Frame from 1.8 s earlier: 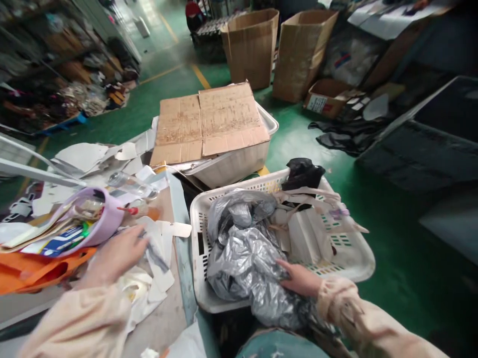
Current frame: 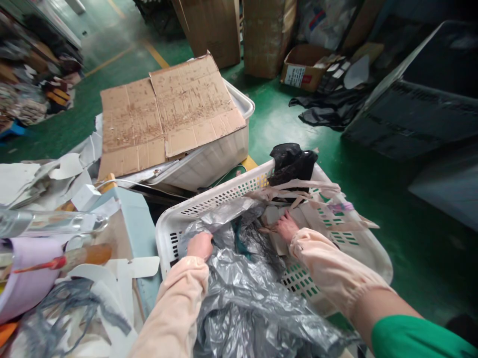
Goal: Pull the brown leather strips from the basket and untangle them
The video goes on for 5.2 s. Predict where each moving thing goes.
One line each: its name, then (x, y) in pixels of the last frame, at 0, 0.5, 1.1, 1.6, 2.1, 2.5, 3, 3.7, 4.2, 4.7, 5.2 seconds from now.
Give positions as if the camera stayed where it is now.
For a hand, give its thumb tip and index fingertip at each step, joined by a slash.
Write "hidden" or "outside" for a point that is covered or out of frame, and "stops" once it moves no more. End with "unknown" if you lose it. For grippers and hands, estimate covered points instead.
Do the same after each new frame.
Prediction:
gray plastic bag: (239, 286) (238, 290) (237, 293) (233, 284) (233, 280) (236, 280) (238, 282) (257, 327) stops
brown leather strips: hidden hidden (245, 208) (245, 208) (249, 213) (252, 217) (243, 218) (245, 251) (254, 259) (255, 273) hidden
pale pink strips: (300, 193) (300, 193) (300, 193) (300, 193) (300, 193) (300, 193) (300, 193) (300, 193) (300, 193) (300, 193) (292, 229)
left hand: (208, 240)/(212, 239) (222, 222)/(217, 203) (217, 281)/(217, 286) (218, 283)/(219, 288) (220, 284)/(221, 289) (220, 283)/(222, 288) (221, 283)/(223, 287) (248, 277)/(251, 283) (257, 307)/(263, 316) (261, 307)/(266, 302) (234, 357)/(237, 320)
right hand: (275, 228)/(276, 232) (253, 280)/(248, 282) (267, 245)/(267, 243) (254, 218)/(252, 221) unknown

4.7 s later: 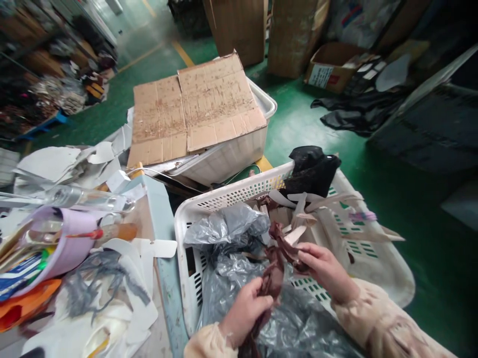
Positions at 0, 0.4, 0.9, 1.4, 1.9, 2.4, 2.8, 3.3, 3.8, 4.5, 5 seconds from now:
brown leather strips: (275, 264) outside hidden hidden (195, 255) (198, 279) (241, 222) (285, 257) (284, 251) (284, 275) outside
pale pink strips: (302, 214) (314, 236) (292, 246) (276, 243) (296, 228) (264, 238) (287, 250) (324, 283) (327, 254) stops
left hand: (273, 298)/(279, 294) (255, 330)/(257, 302) unknown
right hand: (297, 256)/(290, 256) outside (302, 263)/(289, 256) (327, 227)/(305, 212) (354, 213)/(342, 210) (276, 246)/(269, 216) (295, 227)/(286, 233) (331, 297)/(333, 296) (277, 250)/(269, 234) (277, 275)/(269, 258) (287, 344)/(280, 320)

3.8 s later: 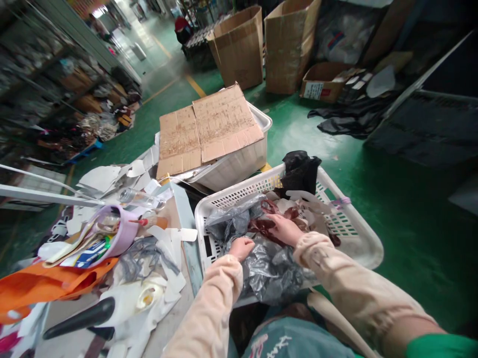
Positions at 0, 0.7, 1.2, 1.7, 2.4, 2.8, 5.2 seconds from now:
brown leather strips: (273, 222) (265, 219) (262, 241) (264, 258) (269, 253) (265, 253) (249, 254)
left hand: (253, 246)/(256, 249) (260, 244)/(257, 230) (269, 262)/(269, 272) (261, 272)/(271, 274) (266, 276)/(273, 282) (256, 266)/(257, 272) (167, 253)/(166, 248)
right hand: (272, 228)/(266, 218) (265, 230)/(261, 225) (261, 241)/(261, 242) (262, 241)/(263, 243) (272, 226)/(274, 231) (277, 222)/(261, 231) unknown

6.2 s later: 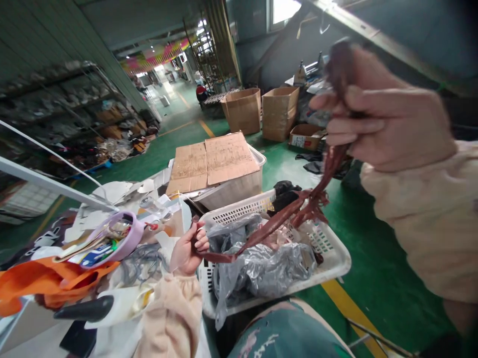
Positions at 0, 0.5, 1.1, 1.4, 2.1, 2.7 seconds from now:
brown leather strips: (299, 207) (249, 228) (261, 230) (253, 234) (262, 239) (279, 241)
left hand: (196, 225)/(202, 224) (181, 181)/(187, 178) (255, 240)/(252, 226) (255, 242)/(250, 237) (218, 235)/(218, 238) (224, 240)/(226, 233)
right hand: (346, 105)/(338, 65) (252, 231)/(224, 204) (267, 214)/(264, 199) (258, 222)/(255, 203) (296, 229)/(290, 225) (316, 223)/(309, 216)

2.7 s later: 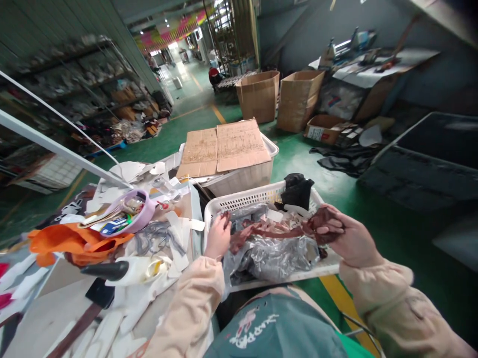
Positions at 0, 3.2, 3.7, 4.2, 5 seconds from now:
brown leather strips: (288, 229) (258, 199) (259, 209) (274, 211) (278, 214)
right hand: (329, 214)/(322, 206) (368, 198)/(354, 202) (392, 215)/(384, 216) (341, 176)/(319, 183) (313, 202)/(304, 193)

